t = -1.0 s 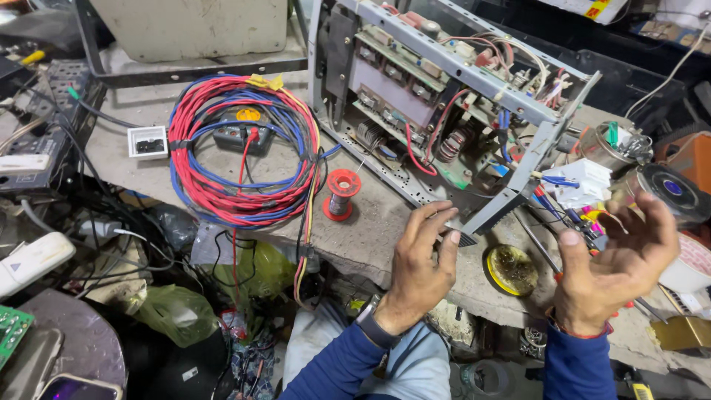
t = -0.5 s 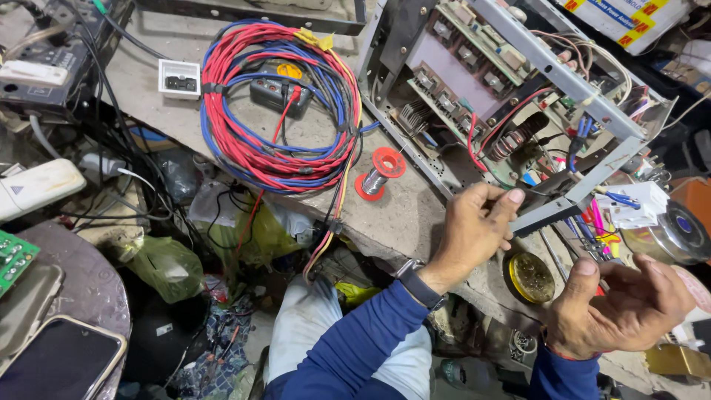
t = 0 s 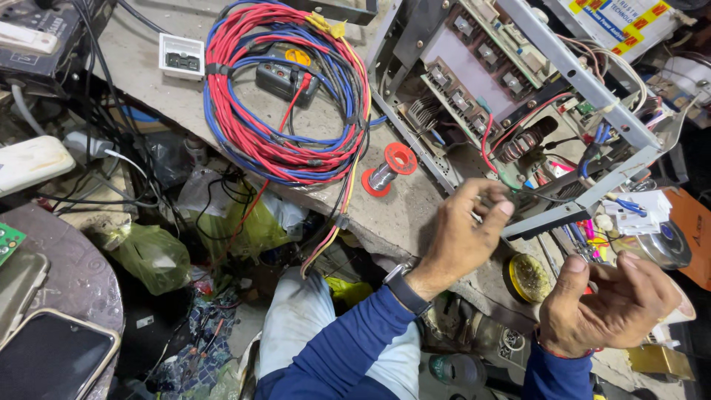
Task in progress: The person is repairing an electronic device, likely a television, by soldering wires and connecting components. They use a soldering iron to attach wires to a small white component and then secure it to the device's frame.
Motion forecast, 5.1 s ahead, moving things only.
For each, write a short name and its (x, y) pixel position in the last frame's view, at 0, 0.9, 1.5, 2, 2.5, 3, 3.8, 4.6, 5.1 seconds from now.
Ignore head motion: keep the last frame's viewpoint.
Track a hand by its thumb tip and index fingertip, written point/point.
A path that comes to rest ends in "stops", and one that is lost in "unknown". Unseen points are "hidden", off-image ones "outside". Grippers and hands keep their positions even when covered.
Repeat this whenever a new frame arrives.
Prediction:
white switch block with blue wires: (641, 211) (641, 211) (641, 211) (641, 211) (641, 211) (641, 211) (663, 202) (634, 208) (652, 204)
red wire with green tip: (490, 164) (509, 181) (514, 211) (553, 147) (540, 172) (545, 159) (562, 177) (540, 176) (549, 168)
thin black wire: hidden (530, 179) (537, 178) (526, 189) (567, 204) (590, 184) hidden hidden hidden
left hand: (509, 204)/(498, 183) (501, 223)/(518, 189) (492, 218)/(526, 191) (549, 221)/(566, 163) (550, 199)/(543, 153) (544, 209)/(590, 189) (565, 183)/(566, 173) (548, 195)/(549, 187) (545, 197)/(571, 187)
right hand: (579, 263)/(624, 263) (544, 189)/(544, 179) (561, 192)/(557, 168) (551, 223)/(549, 213) (578, 225)/(589, 224) (584, 227)/(610, 225) (640, 221)/outside (623, 233)/(668, 186) (647, 230)/(690, 186)

